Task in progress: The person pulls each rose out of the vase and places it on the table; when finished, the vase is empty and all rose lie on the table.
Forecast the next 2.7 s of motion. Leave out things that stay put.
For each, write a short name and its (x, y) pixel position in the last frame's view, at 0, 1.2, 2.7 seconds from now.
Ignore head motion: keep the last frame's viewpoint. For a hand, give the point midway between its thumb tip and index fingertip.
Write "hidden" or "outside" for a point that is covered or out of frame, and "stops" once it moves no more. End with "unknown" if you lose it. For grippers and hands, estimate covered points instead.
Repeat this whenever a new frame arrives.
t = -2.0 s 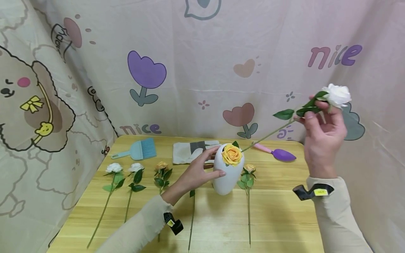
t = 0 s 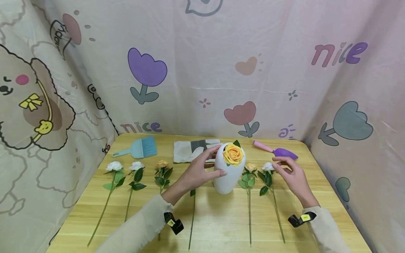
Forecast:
yellow rose: (234, 155) (233, 141) (310, 159)
right hand: (271, 163) (230, 155) (307, 165)

